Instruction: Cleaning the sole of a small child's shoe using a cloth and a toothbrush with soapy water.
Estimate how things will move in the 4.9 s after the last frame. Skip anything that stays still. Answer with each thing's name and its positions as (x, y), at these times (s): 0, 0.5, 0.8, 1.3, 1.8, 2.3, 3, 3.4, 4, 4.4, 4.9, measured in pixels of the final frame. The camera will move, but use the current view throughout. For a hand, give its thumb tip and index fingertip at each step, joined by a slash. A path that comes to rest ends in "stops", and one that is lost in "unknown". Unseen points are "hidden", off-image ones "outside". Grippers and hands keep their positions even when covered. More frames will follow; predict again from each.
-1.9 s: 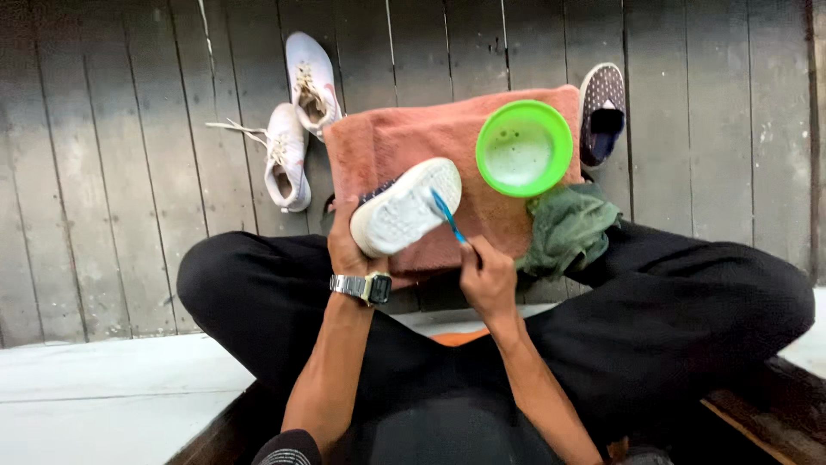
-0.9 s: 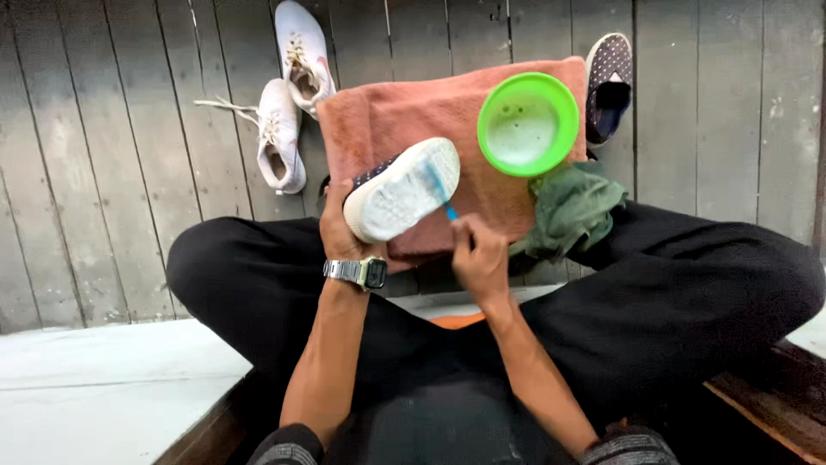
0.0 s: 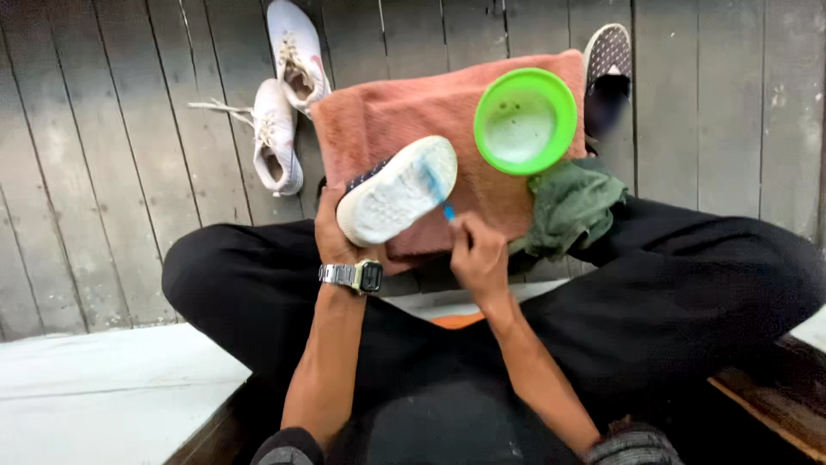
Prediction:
blue toothbrush: (443, 200) (457, 197) (458, 197) (450, 203) (538, 145) (510, 160) (510, 169) (461, 197) (455, 191) (437, 200) (454, 190)
right hand: (456, 218)/(455, 236) (472, 218)/(470, 237) (469, 221)/(467, 234) (464, 227)/(462, 241) (549, 179)/(561, 172) (528, 186)/(531, 187) (520, 207)/(523, 204) (480, 224)/(478, 224) (471, 214)/(470, 216) (456, 219)/(453, 229) (468, 210)/(465, 218)

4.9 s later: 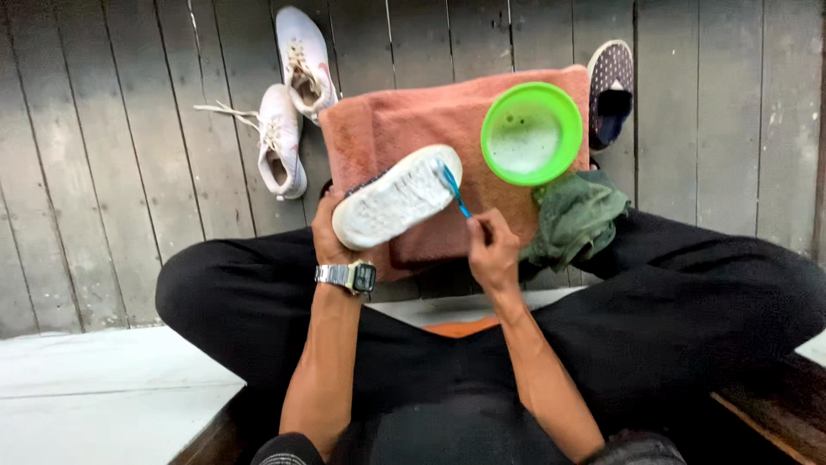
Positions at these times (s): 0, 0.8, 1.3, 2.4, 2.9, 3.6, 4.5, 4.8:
blue toothbrush: (460, 199) (460, 207) (455, 198) (459, 194) (445, 207) (447, 206) (434, 218) (432, 224)
left hand: (348, 186)/(345, 178) (346, 192)/(342, 188) (332, 197)/(336, 191) (331, 195)/(342, 191) (333, 197)/(334, 186) (334, 202)/(333, 186) (338, 200)/(335, 187) (335, 200)/(327, 189)
right hand: (473, 219)/(470, 226) (476, 228)/(475, 234) (471, 221)/(470, 227) (474, 216)/(470, 223) (465, 226)/(466, 232) (465, 224)/(464, 232) (458, 239)/(456, 248) (456, 243)/(455, 251)

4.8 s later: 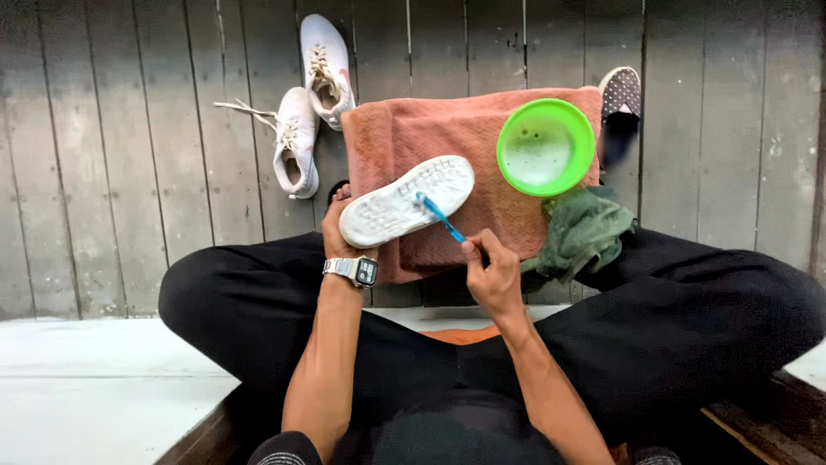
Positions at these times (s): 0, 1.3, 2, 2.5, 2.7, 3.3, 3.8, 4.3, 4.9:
blue toothbrush: (445, 222) (425, 217) (412, 233) (416, 220) (426, 227) (420, 227) (402, 239) (408, 224) (412, 222)
left hand: (348, 197)/(340, 185) (352, 191)/(343, 183) (347, 187)/(343, 179) (354, 188)/(342, 180) (373, 196)/(361, 182) (375, 194)/(362, 181) (354, 190)/(342, 181) (353, 184)/(353, 178) (363, 191)/(357, 184)
right hand: (469, 242)/(467, 250) (445, 235)/(444, 242) (437, 253)/(435, 260) (440, 241)/(438, 248) (451, 249)/(447, 255) (447, 248)/(446, 254) (427, 260)/(426, 267) (435, 245)/(432, 251) (438, 240)/(436, 247)

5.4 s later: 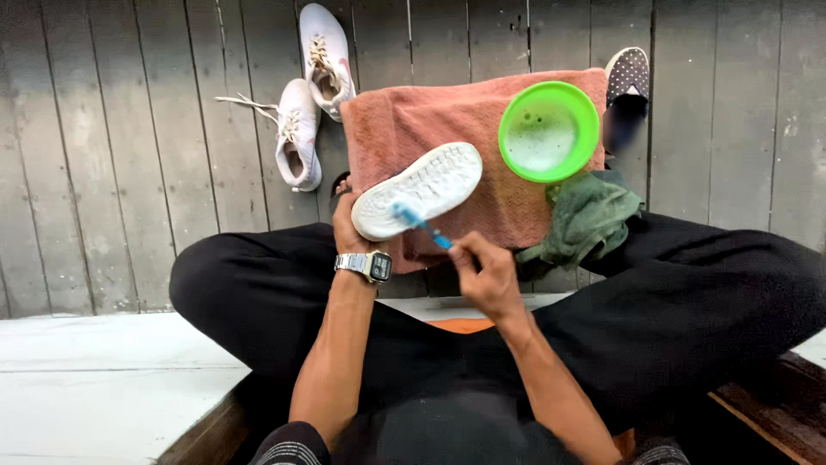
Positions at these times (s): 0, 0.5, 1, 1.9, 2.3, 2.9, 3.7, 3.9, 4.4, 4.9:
blue toothbrush: (429, 229) (420, 219) (449, 202) (462, 206) (453, 196) (466, 186) (479, 197) (461, 198) (479, 180) (479, 202)
left hand: (374, 194)/(365, 183) (369, 189)/(354, 177) (372, 189)/(354, 174) (361, 188)/(351, 172) (364, 189)/(368, 184) (361, 185)/(362, 177) (361, 189)/(363, 181) (362, 179)/(364, 172) (355, 190)/(359, 190) (359, 189)/(363, 186)
right hand: (453, 248)/(452, 255) (444, 239)/(447, 251) (473, 221)/(470, 232) (482, 225)/(481, 234) (474, 217)/(474, 227) (486, 207)/(483, 220) (498, 221)/(494, 229) (480, 219)/(476, 232) (492, 206)/(492, 213) (499, 226)/(497, 233)

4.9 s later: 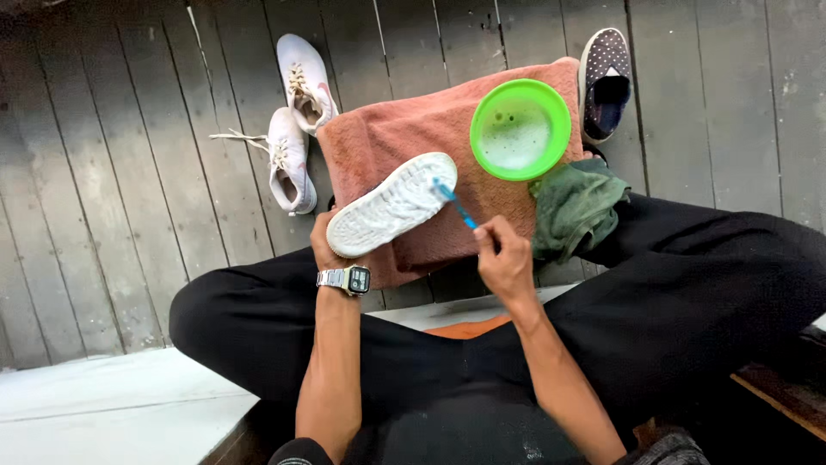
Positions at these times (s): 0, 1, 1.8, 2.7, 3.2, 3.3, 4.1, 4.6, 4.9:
blue toothbrush: (458, 208) (467, 199) (435, 200) (441, 214) (443, 201) (421, 212) (422, 222) (449, 196) (453, 206)
left hand: (341, 210)/(345, 206) (339, 210)/(345, 208) (342, 212)/(344, 205) (347, 215)/(351, 211) (360, 202)/(358, 204) (347, 207)/(350, 210) stops
right hand: (480, 229)/(480, 237) (488, 223)/(488, 231) (459, 221)/(457, 231) (464, 235)/(466, 246) (467, 224)/(466, 232) (445, 230)/(447, 239) (448, 242)/(451, 249) (471, 216)/(470, 223) (476, 226)/(476, 235)

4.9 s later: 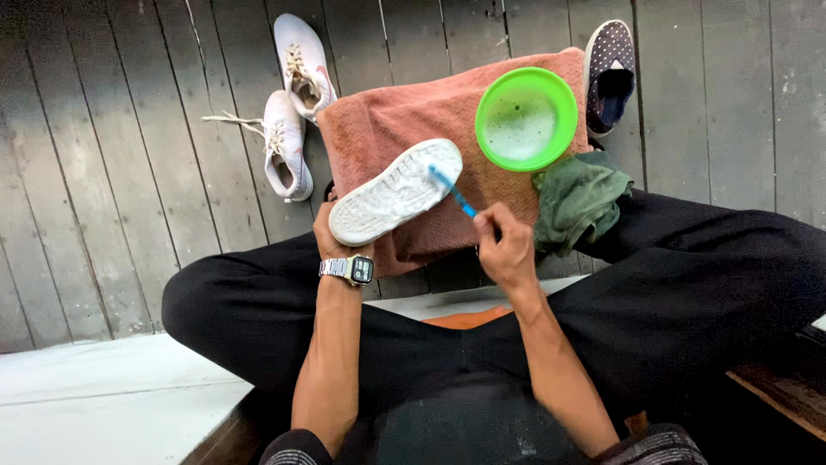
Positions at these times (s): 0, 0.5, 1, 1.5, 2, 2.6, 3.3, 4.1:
blue toothbrush: (457, 195) (444, 187) (454, 188) (420, 206) (452, 204) (408, 224) (451, 201) (419, 211)
left hand: (351, 193)/(355, 194) (350, 195)/(356, 193) (354, 194)/(357, 188) (347, 197)/(333, 188) (355, 198)/(349, 182) (350, 197)/(353, 192) (341, 204)/(356, 192) (352, 196)/(359, 190)
right hand: (480, 215)/(480, 225) (466, 210)/(463, 217) (473, 206)/(474, 216) (448, 226)/(447, 240) (475, 232)/(472, 239) (433, 256)/(428, 267) (465, 230)/(453, 238) (443, 235)/(445, 245)

